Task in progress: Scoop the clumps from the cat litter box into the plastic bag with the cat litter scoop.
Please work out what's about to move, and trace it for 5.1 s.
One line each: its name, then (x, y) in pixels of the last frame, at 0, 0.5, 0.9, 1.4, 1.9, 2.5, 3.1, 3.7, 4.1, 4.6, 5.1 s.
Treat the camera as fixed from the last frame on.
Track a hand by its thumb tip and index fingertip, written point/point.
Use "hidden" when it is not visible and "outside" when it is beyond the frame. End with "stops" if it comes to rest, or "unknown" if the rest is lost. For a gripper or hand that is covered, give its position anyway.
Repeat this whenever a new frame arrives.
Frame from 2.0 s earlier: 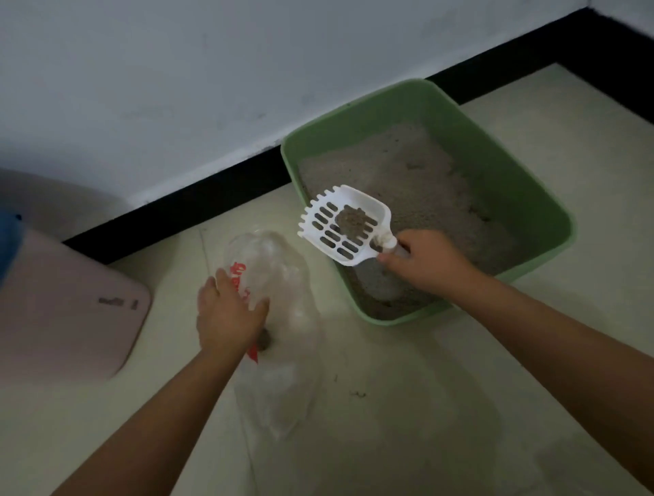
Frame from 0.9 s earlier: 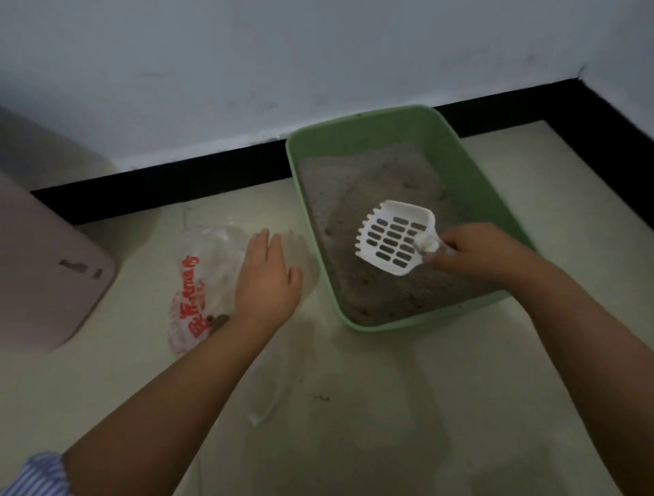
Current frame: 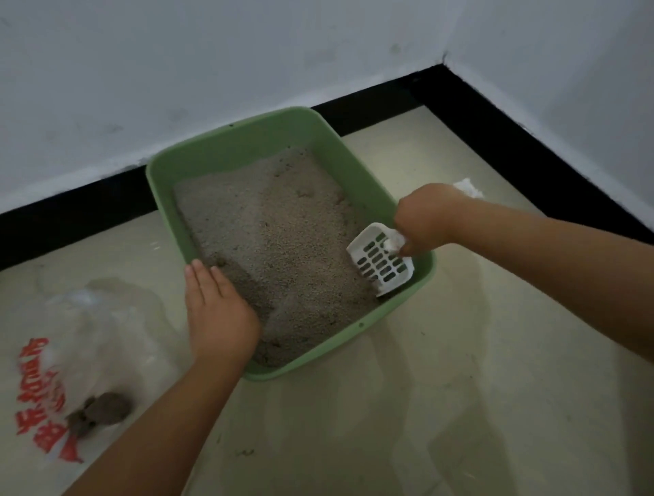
white slotted litter scoop: (384, 254) (365, 219) (360, 206) (357, 219) (373, 227) (356, 216) (381, 263) (334, 279) (309, 256) (309, 257) (302, 257)
left hand: (237, 319)/(210, 299) (212, 300)/(184, 272) (220, 312)/(204, 300) (242, 300)/(242, 305) (267, 363)/(242, 356) (263, 361)/(239, 356) stops
right hand: (393, 246)/(421, 231) (378, 205)/(391, 203) (383, 204)/(391, 207) (375, 221)/(388, 226) (385, 226)/(398, 226) (373, 225)/(383, 221) (386, 253)/(418, 251) (338, 279)/(373, 281) (328, 273)/(351, 276) (324, 275)/(342, 280) (319, 281)/(334, 291)

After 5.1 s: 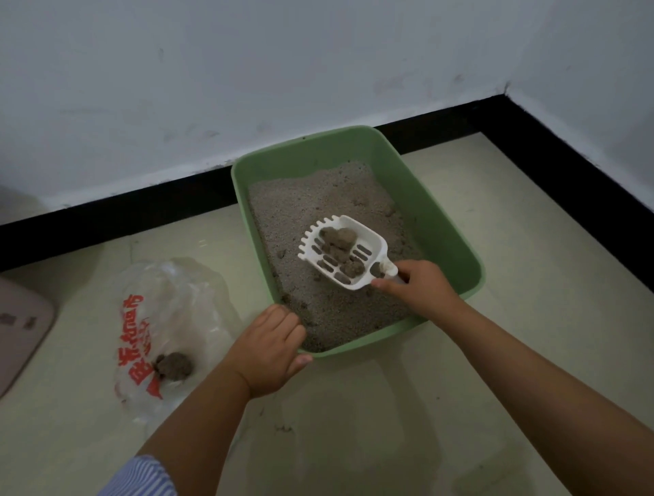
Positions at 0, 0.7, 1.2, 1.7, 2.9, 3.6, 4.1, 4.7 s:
white slotted litter scoop: (358, 256) (218, 308) (170, 305) (424, 257) (381, 217) (365, 220) (359, 219) (359, 224)
clear plastic bag with red print: (176, 340) (180, 363) (182, 360) (161, 336) stops
left hand: (317, 339)/(295, 334) (130, 373)/(104, 365) (121, 378)/(111, 358) (334, 323)/(316, 318) (306, 335)/(294, 333) stops
right hand: (371, 280)/(384, 289) (239, 319)/(248, 311) (218, 312)/(204, 295) (429, 258)/(441, 254) (380, 221)/(383, 231) (377, 238)/(380, 243) (375, 242)/(375, 246) (372, 246)/(375, 245)

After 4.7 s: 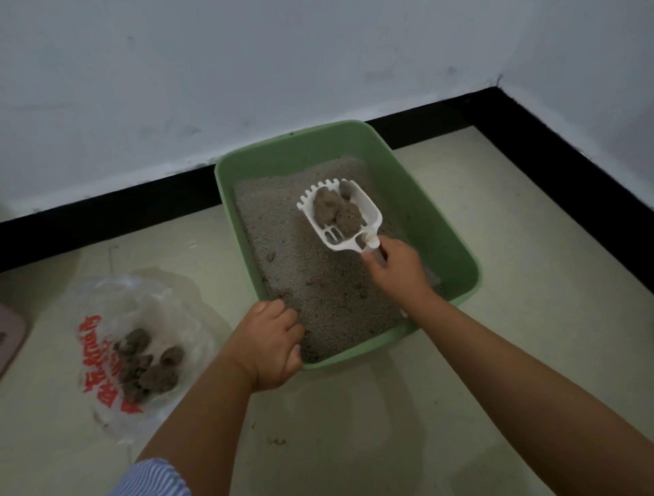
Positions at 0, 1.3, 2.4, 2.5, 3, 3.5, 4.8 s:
white slotted litter scoop: (352, 225) (247, 284) (285, 231) (340, 233) (358, 303) (322, 272) (359, 204)
clear plastic bag with red print: (143, 353) (179, 354) (137, 353) (148, 355) stops
left hand: (299, 344)/(283, 342) (150, 360)/(106, 330) (183, 345)/(192, 330) (241, 321)/(238, 304) (287, 305)/(269, 261) (280, 314)/(265, 276) (281, 305)/(254, 267)
right hand: (366, 248)/(368, 246) (276, 298)/(290, 300) (311, 263)/(317, 266) (357, 249)/(376, 270) (365, 290)/(382, 304) (323, 270)/(325, 265) (378, 228)/(389, 243)

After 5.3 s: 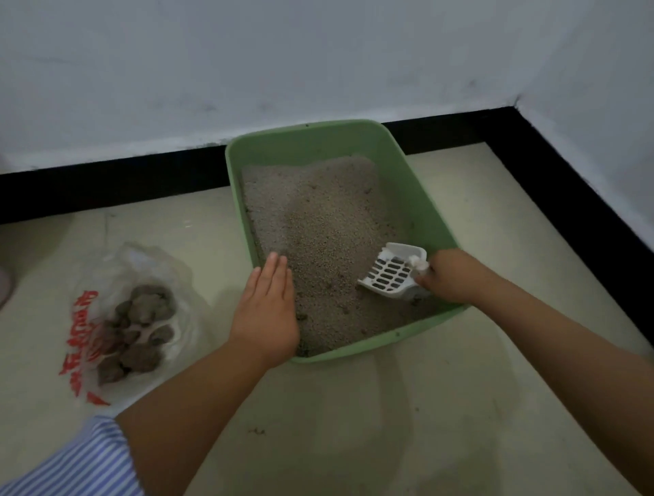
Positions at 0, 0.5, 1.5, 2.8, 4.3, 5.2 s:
white slotted litter scoop: (401, 270) (337, 245) (375, 216) (418, 219) (352, 300) (359, 251)
left hand: (291, 297)/(291, 249) (288, 316)/(282, 288) (285, 294)/(278, 247) (287, 298)/(281, 249) (283, 309)/(280, 266) (283, 289)/(261, 260)
right hand: (411, 259)/(442, 279) (332, 248)/(339, 260) (390, 239)/(408, 258) (433, 210)/(448, 209) (344, 294)/(357, 293) (375, 248)/(380, 262)

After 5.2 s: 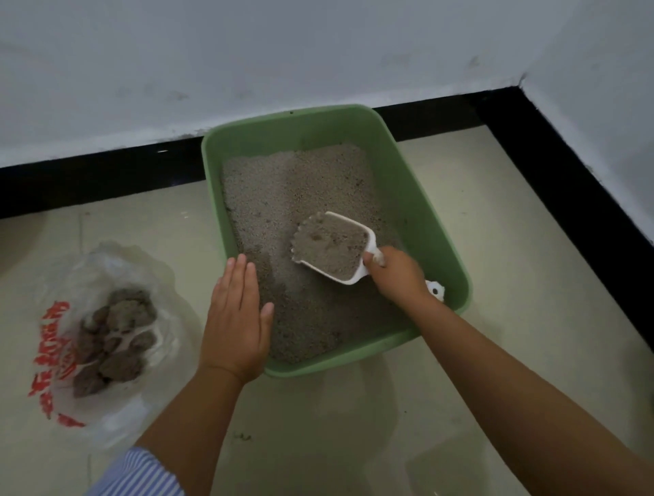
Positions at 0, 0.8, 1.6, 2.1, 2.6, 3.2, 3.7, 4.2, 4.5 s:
white slotted litter scoop: (347, 252) (348, 243) (212, 262) (128, 304) (127, 327) (95, 335) (144, 287) (201, 230) (215, 238)
clear plastic bag with red print: (115, 341) (115, 341) (137, 352) (124, 366) (127, 371) (122, 362) (88, 359) (104, 351) (86, 342)
left hand: (264, 296)/(243, 265) (266, 300)/(250, 277) (90, 371)/(26, 341) (17, 404)/(10, 384) outside/(12, 396) outside/(2, 405) outside (26, 374)/(18, 347) (94, 397)/(123, 364)
right hand: (364, 249)/(369, 262) (369, 238)/(379, 256) (231, 254)/(249, 275) (146, 291)/(176, 295) (147, 322)/(171, 315) (179, 373)/(157, 354) (204, 314)/(183, 291) (231, 268)/(232, 252) (253, 281)/(244, 252)

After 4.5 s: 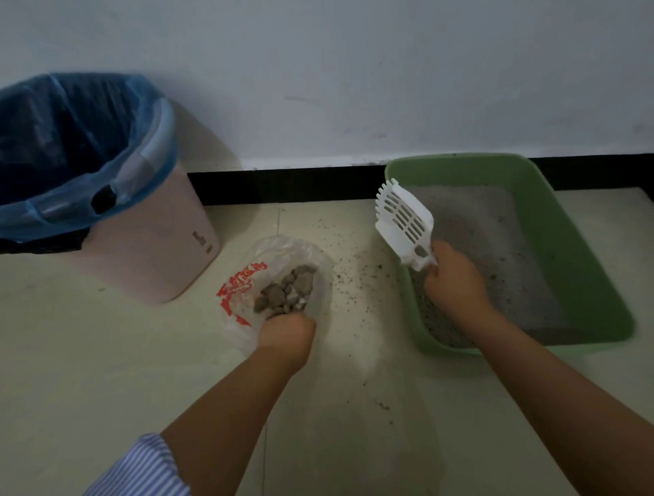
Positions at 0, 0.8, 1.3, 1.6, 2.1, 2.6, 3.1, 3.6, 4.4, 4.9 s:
white slotted litter scoop: (409, 231) (519, 257) (552, 315) (521, 312) (466, 268) (481, 231) (498, 227) (498, 243) (546, 304) (478, 306)
clear plastic bag with red print: (281, 295) (256, 301) stops
left hand: (297, 328)/(311, 314) (399, 283)/(389, 253) (428, 280)/(410, 247) (425, 274)/(404, 241) (425, 273)/(402, 236) (421, 269)/(399, 234) stops
right hand: (434, 268)/(425, 246) (526, 265)/(532, 275) (567, 320)/(606, 335) (534, 308)/(552, 315) (463, 264)/(465, 272) (484, 245)/(502, 263) (508, 247)/(524, 268) (509, 262)/(517, 270) (558, 310)/(566, 316) (489, 316)/(491, 331)

